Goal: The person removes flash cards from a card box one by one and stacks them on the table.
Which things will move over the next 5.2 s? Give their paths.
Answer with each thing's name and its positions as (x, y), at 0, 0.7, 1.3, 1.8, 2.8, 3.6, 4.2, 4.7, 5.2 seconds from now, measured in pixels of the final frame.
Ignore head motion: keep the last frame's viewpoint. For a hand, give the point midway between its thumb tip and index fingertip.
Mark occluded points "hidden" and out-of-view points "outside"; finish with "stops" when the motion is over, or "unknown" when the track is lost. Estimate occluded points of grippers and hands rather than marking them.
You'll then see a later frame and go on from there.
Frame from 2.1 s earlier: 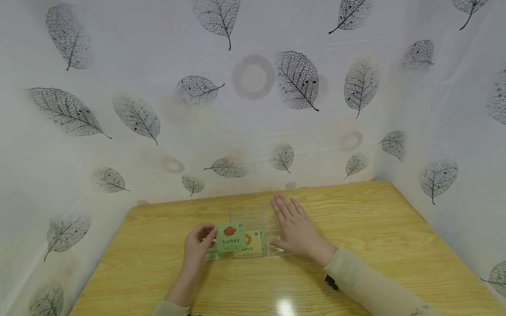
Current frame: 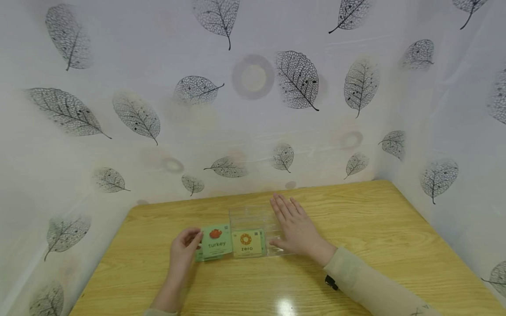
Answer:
green turkey flash card: (217, 241) (209, 242) (206, 242) (206, 244) (208, 245) stops
left hand: (200, 232) (191, 233) stops

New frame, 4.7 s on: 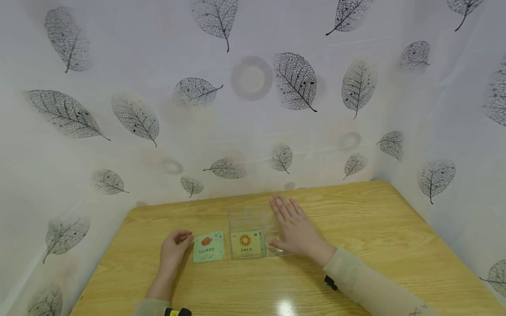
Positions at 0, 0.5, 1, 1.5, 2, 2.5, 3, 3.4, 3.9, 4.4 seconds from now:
left hand: (190, 236) (190, 235) (190, 234) (192, 234) (196, 234) (201, 234) (207, 235) (210, 236) (215, 235) (220, 236)

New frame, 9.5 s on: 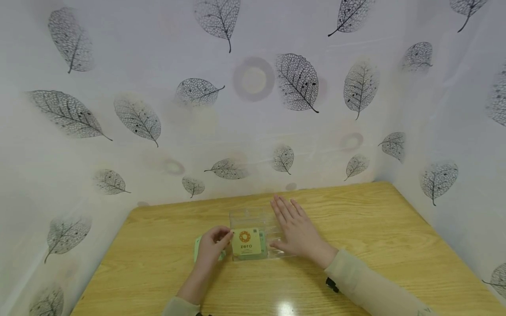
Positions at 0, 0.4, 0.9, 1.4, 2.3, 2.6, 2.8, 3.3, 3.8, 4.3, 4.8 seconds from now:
yellow zero flash card: (246, 242) (246, 240) (245, 238) (244, 238) (241, 239) (239, 241) (238, 241) (236, 242) (233, 242) (231, 241) (228, 241)
left hand: (232, 234) (231, 232) (230, 231) (229, 230) (227, 232) (225, 233) (224, 233) (221, 233) (218, 233) (216, 234) (214, 233)

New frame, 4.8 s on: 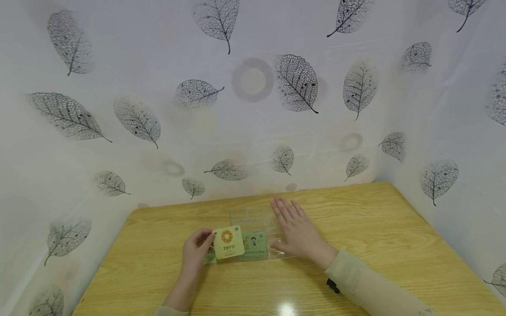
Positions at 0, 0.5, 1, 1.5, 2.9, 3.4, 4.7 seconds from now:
yellow zero flash card: (229, 242) (225, 242) (223, 244) (220, 245) (213, 246) (210, 247) (208, 250)
left hand: (214, 235) (209, 235) (207, 235) (204, 235) (197, 236) (195, 238) (193, 241)

